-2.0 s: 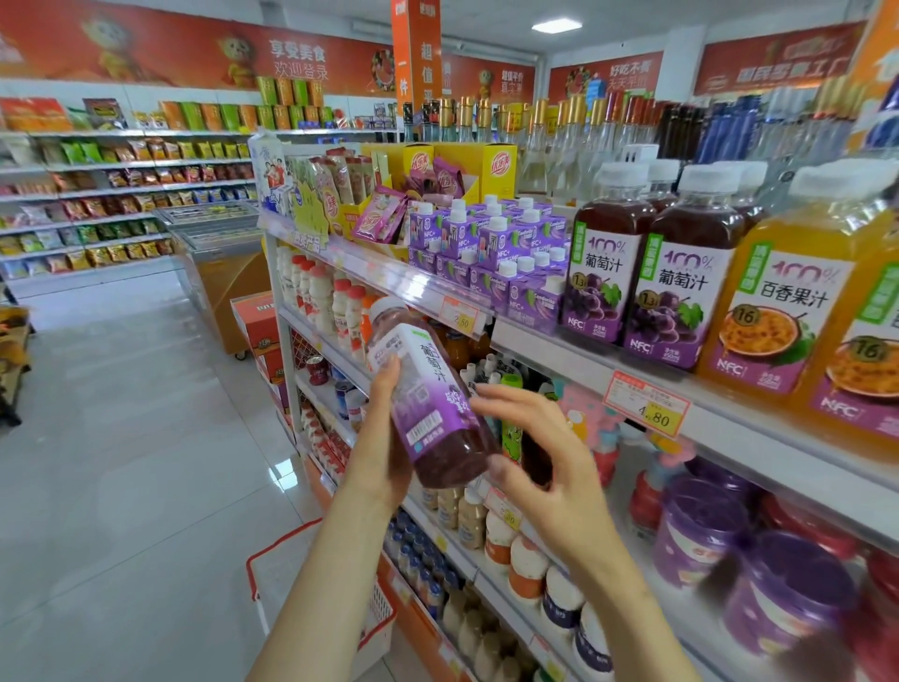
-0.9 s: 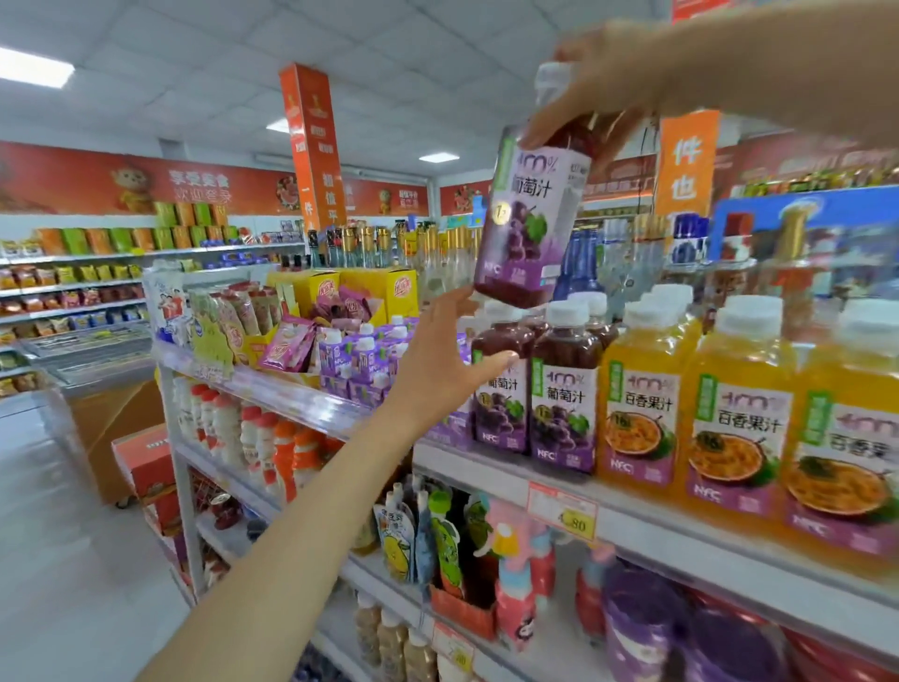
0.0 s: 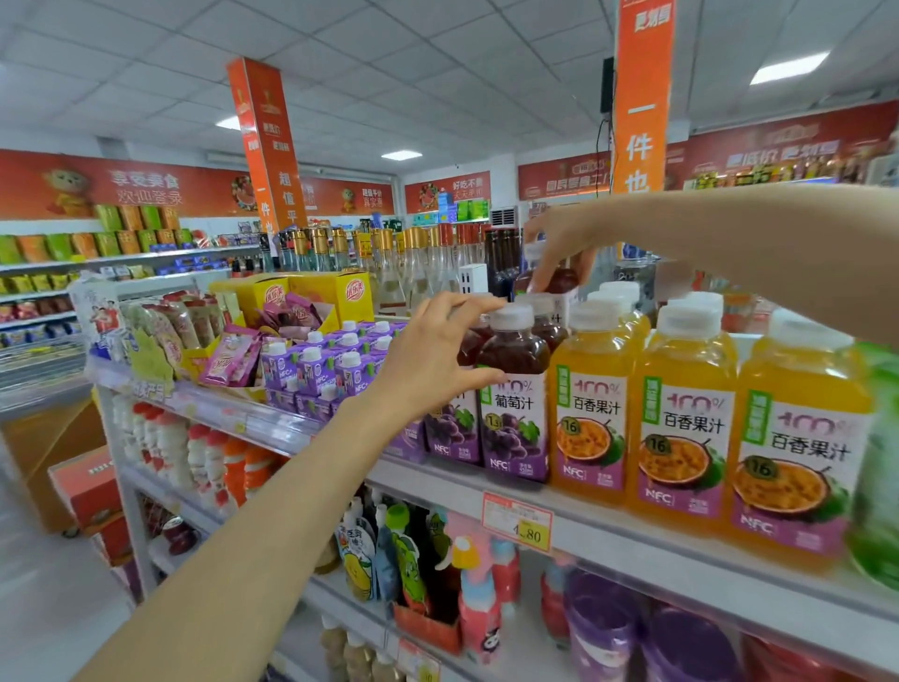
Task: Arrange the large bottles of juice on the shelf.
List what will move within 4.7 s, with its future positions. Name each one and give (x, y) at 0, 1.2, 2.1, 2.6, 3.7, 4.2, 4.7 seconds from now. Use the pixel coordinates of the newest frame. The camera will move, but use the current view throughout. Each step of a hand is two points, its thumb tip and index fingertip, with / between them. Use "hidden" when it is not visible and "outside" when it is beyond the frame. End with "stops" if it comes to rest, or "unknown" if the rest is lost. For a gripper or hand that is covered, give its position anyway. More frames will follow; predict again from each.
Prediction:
passion fruit juice bottle: (593, 405) (593, 405) (590, 399) (526, 386) (431, 529) (408, 521) (390, 498)

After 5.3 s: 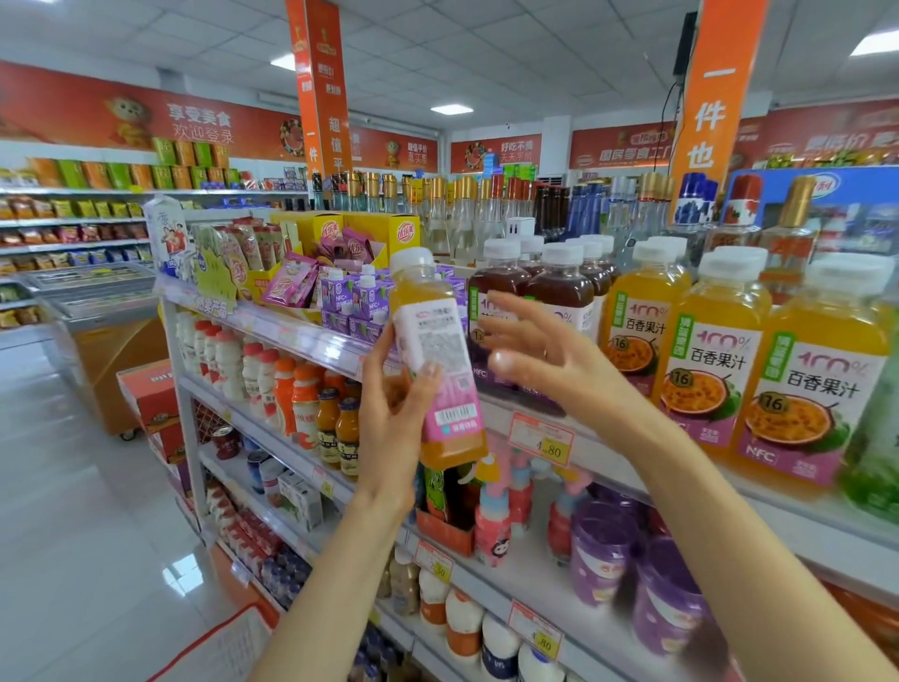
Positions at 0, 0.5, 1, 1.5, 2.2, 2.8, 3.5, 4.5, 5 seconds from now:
passion fruit juice bottle: (435, 363) (493, 333) (620, 292) (625, 337) (642, 339) stops
passion fruit juice bottle: (642, 323) (642, 323) (642, 323) (642, 323) (674, 273) (662, 250) (665, 31) (381, 305) (330, 395)
left hand: (441, 359)/(402, 319) (526, 384)/(458, 320) (572, 338)/(532, 266) (574, 341)/(557, 257) (681, 241)/(640, 242) (678, 202)/(652, 206) outside (411, 354)/(375, 327) unknown
right hand: (474, 365)/(479, 289) (485, 276)/(496, 263) (593, 207)/(592, 189) (604, 274)/(603, 253) (717, 247)/(710, 243) (718, 244)/(700, 242) (630, 68)/(638, 38) (368, 258)/(374, 256) (335, 327)/(327, 282)

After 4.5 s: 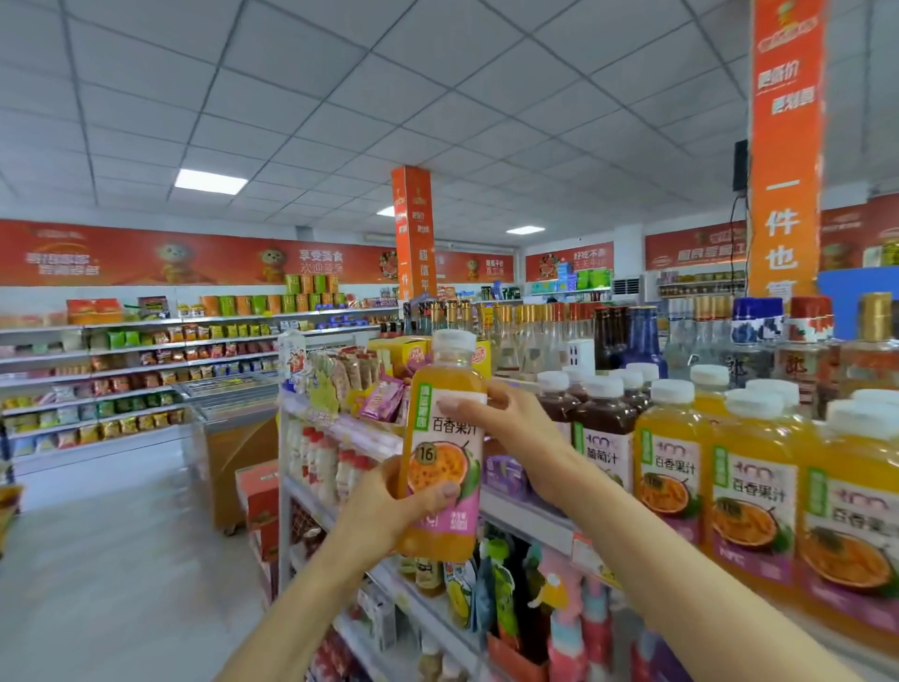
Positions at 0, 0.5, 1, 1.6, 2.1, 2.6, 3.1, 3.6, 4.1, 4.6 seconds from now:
passion fruit juice bottle: (444, 447) (411, 510) (533, 491) (557, 485) (538, 470) (527, 462) (523, 443) (600, 408) (699, 268) (706, 334)
right hand: (438, 406)/(444, 400) (414, 463)/(411, 422) (503, 445)/(507, 384) (539, 369)/(535, 404) (506, 362)/(513, 392) (511, 357)/(504, 381) (512, 336)/(515, 342) (582, 311)/(552, 289) (678, 192)/(666, 169) (681, 270)/(666, 250)

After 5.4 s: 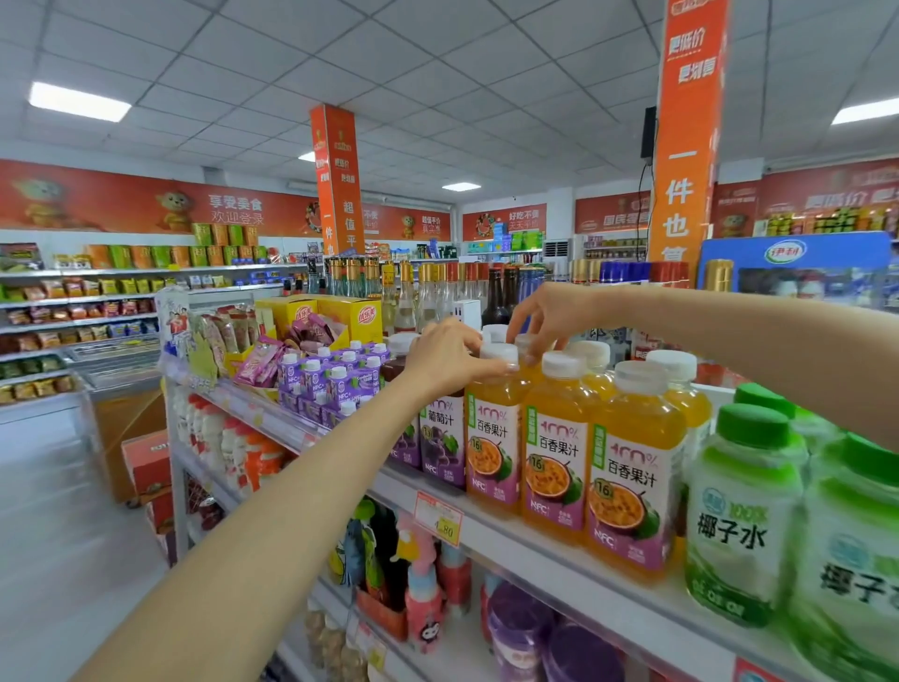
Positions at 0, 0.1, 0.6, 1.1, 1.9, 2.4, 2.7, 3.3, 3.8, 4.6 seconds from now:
passion fruit juice bottle: (546, 352) (546, 352) (546, 352) (559, 343) (551, 186) (464, 274) (384, 327) (241, 422) (265, 433) (184, 487)
left hand: (513, 363)/(479, 363) (512, 360)/(476, 363) (495, 360)/(478, 345) (489, 371)/(490, 328) (487, 340)/(470, 298) (483, 291)/(433, 269) (422, 332)/(378, 326) (242, 424)/(272, 391) (260, 439)/(271, 414) (120, 447)/(240, 427)
right hand: (521, 357)/(506, 344) (522, 358)/(505, 344) (545, 302)/(526, 298) (545, 346)/(531, 337) (545, 96)/(541, 71) (443, 163)/(452, 153) (361, 212)/(378, 197) (271, 506)/(304, 403) (256, 530)/(324, 419) (184, 631)/(223, 497)

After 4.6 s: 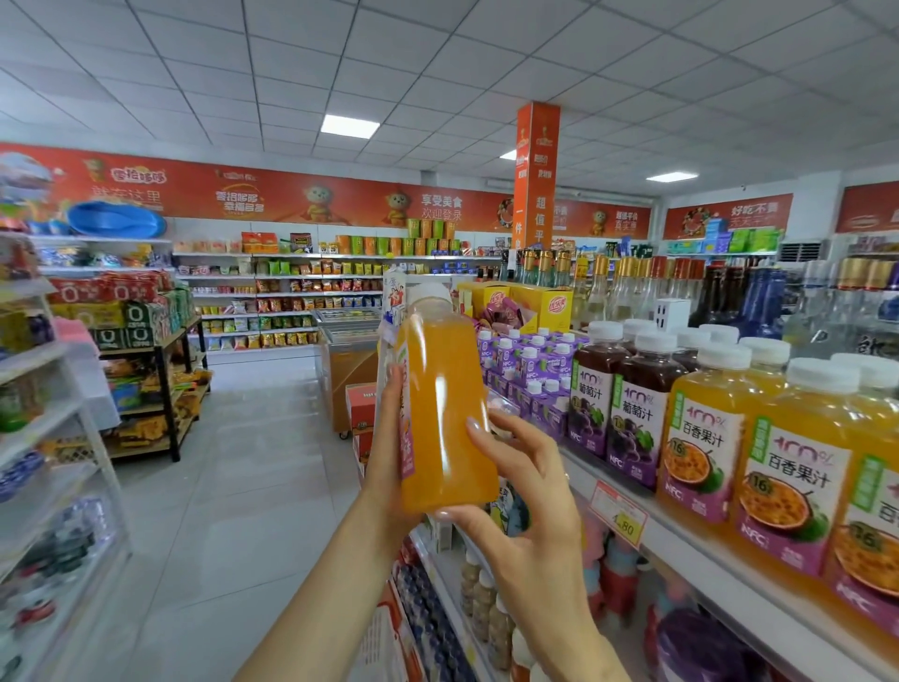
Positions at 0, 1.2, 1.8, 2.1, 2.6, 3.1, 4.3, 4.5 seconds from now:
passion fruit juice bottle: (441, 401) (439, 394) (446, 389) (443, 383) (439, 409) (462, 398) (526, 360) (605, 297)
left hand: (398, 366)/(462, 375) (461, 390)/(414, 374) (453, 381)/(450, 361) (443, 350)/(449, 351) (438, 365)/(446, 380) (489, 434)/(444, 363) (533, 371)/(520, 338) (614, 301)/(595, 281)
right hand: (438, 501)/(467, 416) (416, 468)/(469, 394) (517, 411)/(460, 393) (529, 417)/(455, 421) (461, 474)/(476, 418) (501, 390)/(521, 334) (526, 269)/(522, 272) (600, 204)/(608, 218)

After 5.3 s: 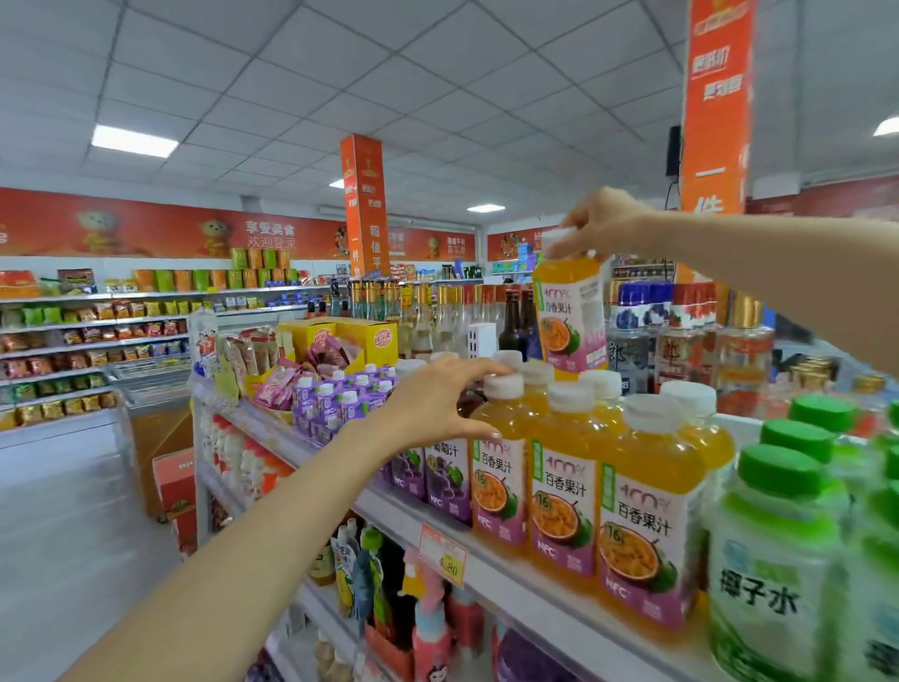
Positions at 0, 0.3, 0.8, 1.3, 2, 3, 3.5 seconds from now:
passion fruit juice bottle: (570, 312) (557, 356) (564, 374) (560, 373) hidden hidden hidden
passion fruit juice bottle: (566, 485) (566, 485) (566, 485) (566, 485) (565, 485) (538, 413) (444, 541)
left hand: (505, 434)/(509, 365) (511, 445)/(508, 366) (509, 444)/(507, 366) (510, 443)/(508, 364) (519, 434)/(503, 388) (537, 465)/(500, 393) (466, 549)/(424, 514)
right hand: (544, 254)/(559, 251) (540, 324)/(544, 318) (556, 367)/(542, 354) (553, 379)/(535, 366) (546, 386)/(539, 377) (506, 322)/(501, 301) (392, 430)/(414, 409)

